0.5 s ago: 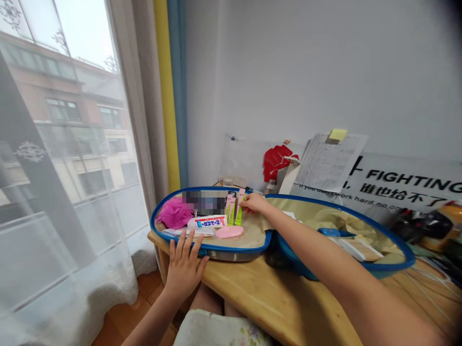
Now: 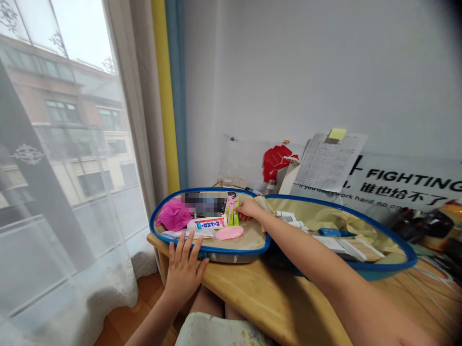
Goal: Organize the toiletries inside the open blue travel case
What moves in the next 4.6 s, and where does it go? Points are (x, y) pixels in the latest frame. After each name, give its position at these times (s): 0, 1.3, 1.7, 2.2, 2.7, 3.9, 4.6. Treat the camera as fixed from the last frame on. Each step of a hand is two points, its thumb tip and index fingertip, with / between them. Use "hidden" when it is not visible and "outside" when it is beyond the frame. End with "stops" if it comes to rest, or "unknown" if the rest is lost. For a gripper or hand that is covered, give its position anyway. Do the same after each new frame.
small blue bottle: (330, 233) (324, 230) (311, 200) (199, 225) stops
small white tube: (286, 215) (286, 215) (286, 215) (286, 215) (286, 215) (287, 203) (203, 214)
right hand: (233, 210)/(235, 212) (316, 219)/(319, 218) (309, 202)/(309, 200) (204, 228)/(200, 217) (216, 214)/(214, 212) (291, 203)/(288, 206) (209, 212)/(210, 210)

